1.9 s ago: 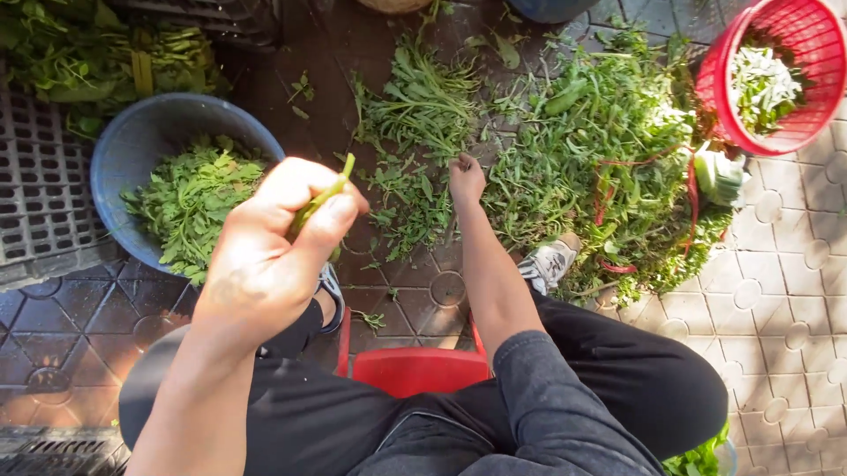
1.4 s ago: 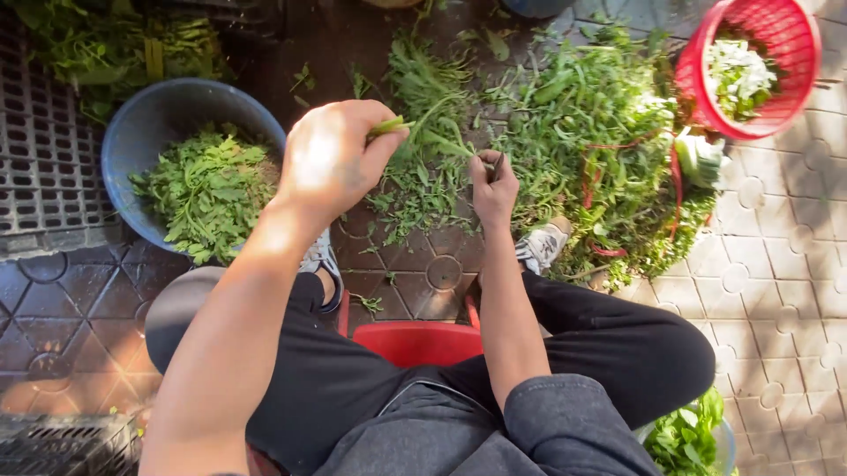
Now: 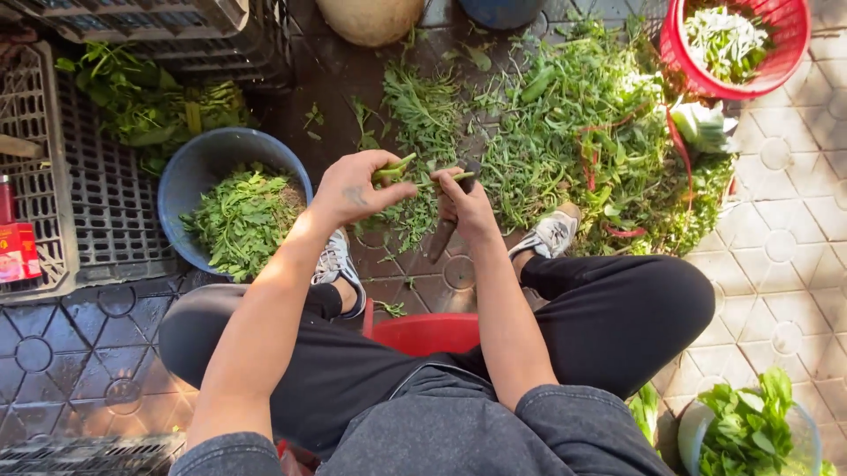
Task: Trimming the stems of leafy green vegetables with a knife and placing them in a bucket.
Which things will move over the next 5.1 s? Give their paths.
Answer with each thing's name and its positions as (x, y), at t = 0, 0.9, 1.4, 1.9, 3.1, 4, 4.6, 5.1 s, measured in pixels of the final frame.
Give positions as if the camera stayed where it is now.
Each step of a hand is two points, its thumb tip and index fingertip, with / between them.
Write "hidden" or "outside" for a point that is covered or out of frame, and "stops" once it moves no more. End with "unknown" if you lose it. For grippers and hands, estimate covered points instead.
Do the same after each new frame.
dark-handled knife: (450, 218) (458, 243) (435, 242) (471, 172) (466, 217) (484, 238) (473, 203) (455, 170)
large bunch of leafy greens: hidden hidden hidden hidden hidden (435, 179) (403, 155) (372, 125)
left hand: (413, 191)/(404, 174) (435, 181)/(429, 189) unknown
right hand: (444, 176)/(435, 174) (463, 174)/(457, 177) (456, 199)/(452, 208) (462, 154)/(463, 151) (456, 232)/(465, 224) (491, 175)/(469, 178) (466, 177)/(468, 178) (442, 165)/(440, 169)

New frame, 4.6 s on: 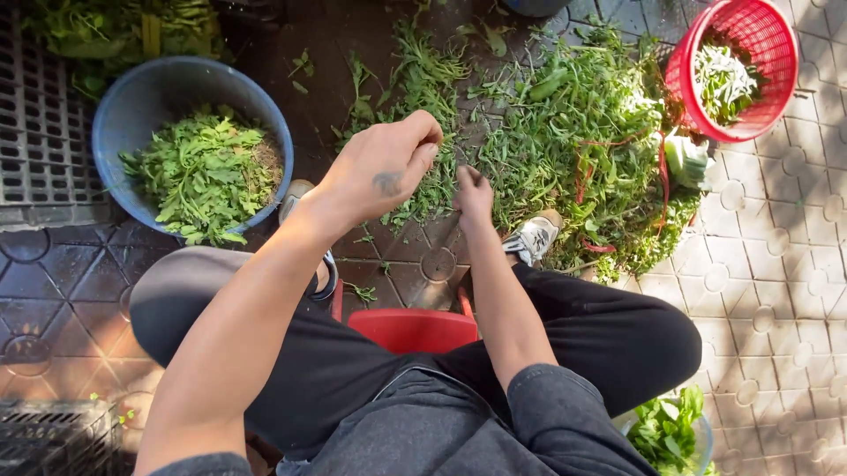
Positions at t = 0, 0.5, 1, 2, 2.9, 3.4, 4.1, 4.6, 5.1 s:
dark-handled knife: (463, 193) (456, 156) (477, 201) (474, 231) (427, 219) (402, 208) (439, 214) (389, 246) (365, 212)
large bunch of leafy greens: (430, 143) (404, 101) (426, 165) (433, 152) (395, 164) (316, 132) (356, 107) (355, 122) (368, 111)
left hand: (431, 145)/(430, 151) (408, 108)/(398, 104) (436, 116)/(432, 109) (448, 161)/(449, 159) (399, 118)/(411, 117) (283, 64)/(304, 64) (310, 22)/(332, 26) (309, 38)/(327, 38) (330, 41)/(352, 44)
right hand: (461, 165)/(461, 165) (443, 149)/(439, 151) (457, 167)/(453, 170) (520, 165)/(475, 158) (431, 169)/(424, 171) (400, 207)/(404, 208) (424, 165)/(416, 156) (392, 172)/(366, 151) (379, 141)/(378, 149)

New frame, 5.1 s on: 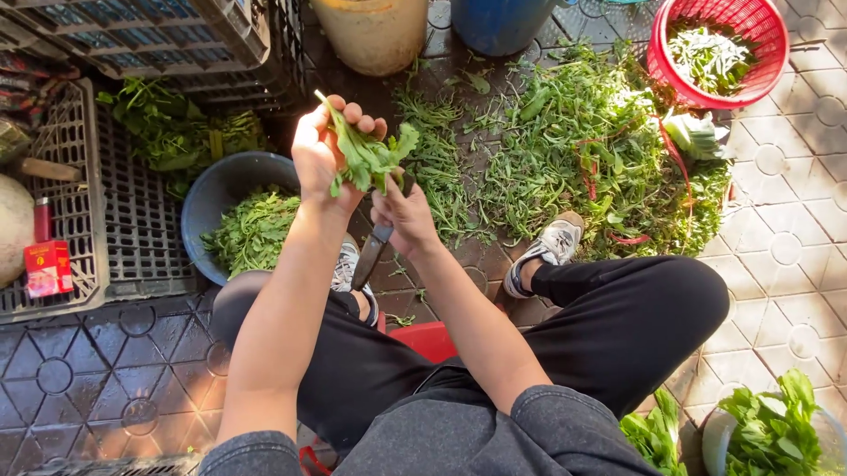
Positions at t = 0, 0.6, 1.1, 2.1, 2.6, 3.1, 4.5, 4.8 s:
dark-handled knife: (380, 235) (465, 230) (453, 228) (458, 231) (508, 214) (461, 222) (470, 261) (476, 243)
large bunch of leafy greens: (363, 152) (409, 180) (433, 177) (435, 185) (389, 170) (339, 158) (368, 170) (355, 162)
left hand: (322, 108)/(337, 106) (416, 190)/(414, 181) (442, 181)/(437, 181) (452, 189)/(447, 191) (404, 153)/(405, 152) (369, 149)/(358, 140) (394, 149)/(383, 162) (376, 138)/(373, 149)
right hand: (379, 176)/(380, 183) (448, 178)/(439, 174) (471, 178)/(461, 176) (471, 175)/(469, 184) (499, 193)/(491, 193) (454, 222)/(457, 222) (456, 224)/(456, 224) (436, 233)/(438, 237)

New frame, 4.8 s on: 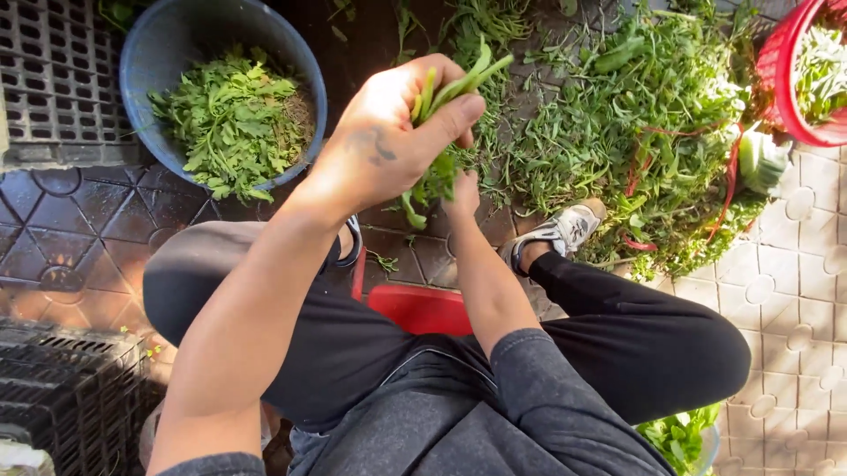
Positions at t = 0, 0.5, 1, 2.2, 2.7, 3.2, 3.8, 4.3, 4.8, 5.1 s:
dark-handled knife: (503, 215) (553, 189) (508, 200) (484, 182) (468, 172) (543, 195) (511, 213) (522, 192) (492, 190) (486, 196)
large bunch of leafy greens: (437, 130) (489, 151) (466, 165) (449, 115) (434, 80) (480, 162) (465, 171) outside hidden hidden
left hand: (484, 105)/(470, 118) (502, 159)/(498, 156) (494, 163)/(490, 172) (489, 96)/(486, 113) (461, 71)/(437, 87) (492, 197)/(475, 174) (488, 186)/(471, 188) outside unknown
right hand: (453, 175)/(453, 178) (534, 161)/(526, 154) (537, 168)/(506, 151) (472, 176)/(470, 164) (455, 179)/(462, 165) (536, 171)/(529, 167) (538, 169)/(523, 157) (578, 169)/(545, 166) (540, 162)/(518, 151) (477, 193)/(482, 188)

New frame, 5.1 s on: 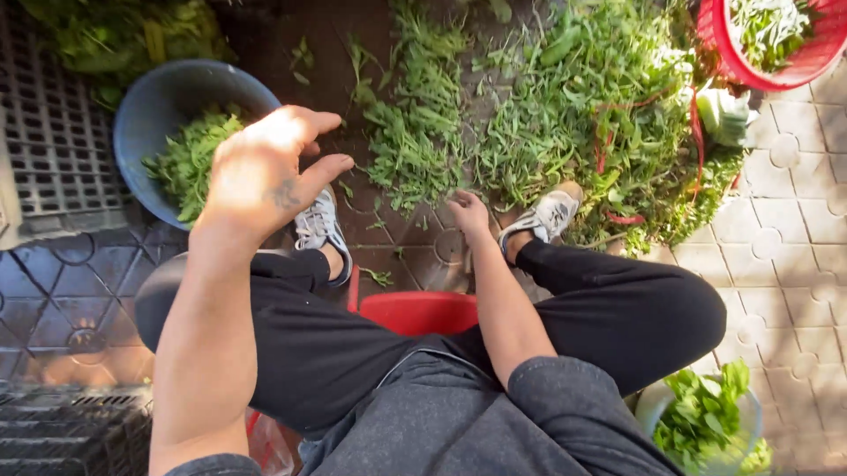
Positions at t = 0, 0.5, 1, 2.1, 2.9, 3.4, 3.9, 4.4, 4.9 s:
dark-handled knife: (459, 202) (442, 159) (456, 178) (474, 189) (460, 205) (461, 191) (472, 208) (465, 203) (453, 139)
bunch of leafy green stems: hidden hidden hidden (425, 138) (344, 100) (373, 136) (427, 140) (356, 129) (349, 107)
left hand: (348, 160)/(338, 124) (338, 170)/(327, 126) (374, 193)/(357, 161) (426, 144)/(422, 146) (350, 114)/(343, 115) (402, 149)/(392, 143) (428, 148)/(427, 149) (382, 131)/(382, 128) (386, 111)/(367, 83)
right hand: (450, 200)/(455, 195) (436, 169)/(441, 165) (451, 182)/(454, 181) (504, 137)/(454, 136) (419, 188)/(422, 189) (435, 179)/(439, 174) (484, 158)/(461, 144) (475, 157)/(470, 160) (433, 141)/(433, 142)

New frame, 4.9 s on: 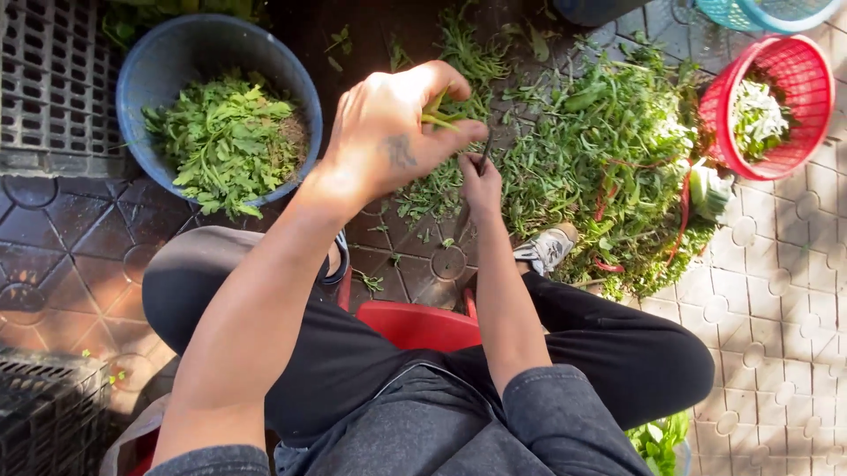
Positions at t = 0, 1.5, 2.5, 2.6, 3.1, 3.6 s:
dark-handled knife: (483, 159) (468, 197) (509, 217) (500, 209) (484, 205) (459, 224)
bunch of leafy green stems: (439, 116) (429, 90) (476, 151) (472, 157) outside hidden
left hand: (481, 130)/(462, 96) (449, 105)/(436, 94) (477, 171)/(466, 168) (477, 177)/(466, 173) outside outside
right hand: (463, 157)/(462, 157) (437, 177)/(444, 175) (551, 184)/(528, 153) (526, 177)/(525, 143) (527, 177)/(507, 174) (494, 181)/(483, 183)

